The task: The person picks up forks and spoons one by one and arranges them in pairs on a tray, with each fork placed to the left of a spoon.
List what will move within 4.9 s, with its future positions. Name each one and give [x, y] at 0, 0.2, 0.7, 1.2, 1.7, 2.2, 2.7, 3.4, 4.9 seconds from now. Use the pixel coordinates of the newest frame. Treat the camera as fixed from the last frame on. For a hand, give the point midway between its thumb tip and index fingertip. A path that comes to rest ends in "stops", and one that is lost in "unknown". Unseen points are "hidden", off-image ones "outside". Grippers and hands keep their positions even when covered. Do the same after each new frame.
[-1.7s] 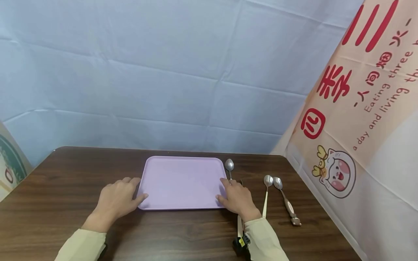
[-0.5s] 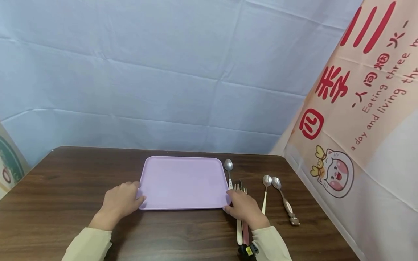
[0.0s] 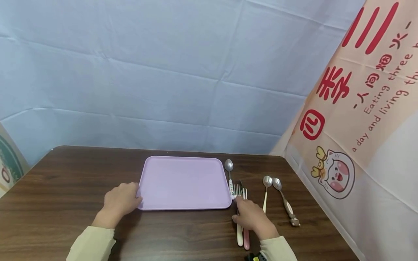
fork with cream handle: [238, 215] [238, 215] [238, 215] [238, 215] [238, 215] [238, 215] [238, 214] [240, 210] [233, 200]
right hand: [240, 211] [241, 214] [242, 224] [242, 227] [243, 227] [244, 226] [244, 225] [245, 218] [238, 208]

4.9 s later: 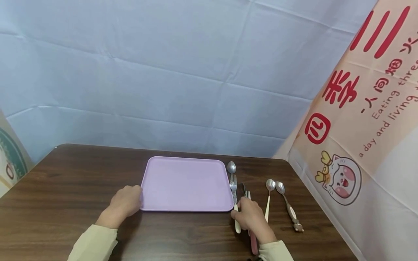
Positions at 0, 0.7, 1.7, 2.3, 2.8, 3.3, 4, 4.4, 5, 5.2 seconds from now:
fork with cream handle: [235, 203] [220, 196] [202, 194] [196, 186] [189, 184] [177, 185] [161, 184] [156, 183] stops
right hand: [241, 211] [226, 204] [209, 199] [201, 194] [194, 192] [182, 192] [166, 190] [161, 189] stops

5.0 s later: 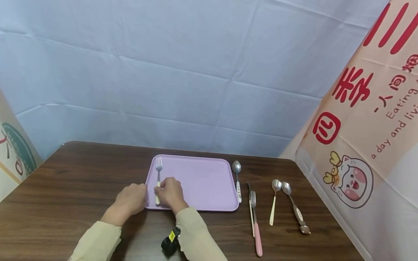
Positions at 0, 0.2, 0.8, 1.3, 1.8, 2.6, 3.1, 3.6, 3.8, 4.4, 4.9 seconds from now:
right hand: [163, 188] [163, 188] [163, 190] [163, 190] [166, 193] [168, 192] [175, 192] [190, 191] [196, 191] [212, 186] [223, 186]

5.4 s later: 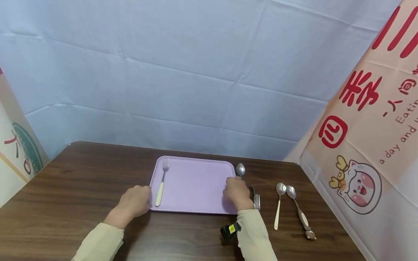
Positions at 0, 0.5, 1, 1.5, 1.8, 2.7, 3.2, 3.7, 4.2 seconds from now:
spoon with white patterned handle: [242, 179] [242, 179] [242, 179] [242, 184] [243, 186] [244, 185] stops
right hand: [232, 188] [239, 185] [245, 190] [247, 193] stops

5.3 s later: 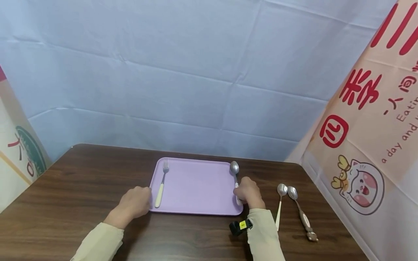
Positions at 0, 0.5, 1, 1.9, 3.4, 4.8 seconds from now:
spoon with white patterned handle: [236, 183] [227, 183] [217, 182] [195, 185] [180, 184] [174, 182]
right hand: [243, 192] [235, 192] [225, 192] [204, 195] [185, 194] [179, 192]

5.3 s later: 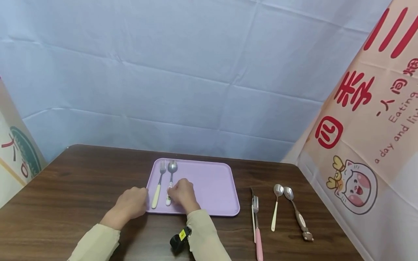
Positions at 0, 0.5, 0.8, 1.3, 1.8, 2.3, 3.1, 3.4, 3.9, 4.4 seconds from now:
right hand: [176, 193] [176, 195] [178, 198] [183, 198] [200, 198] [214, 200] [235, 205] [247, 209] [256, 215] [258, 209]

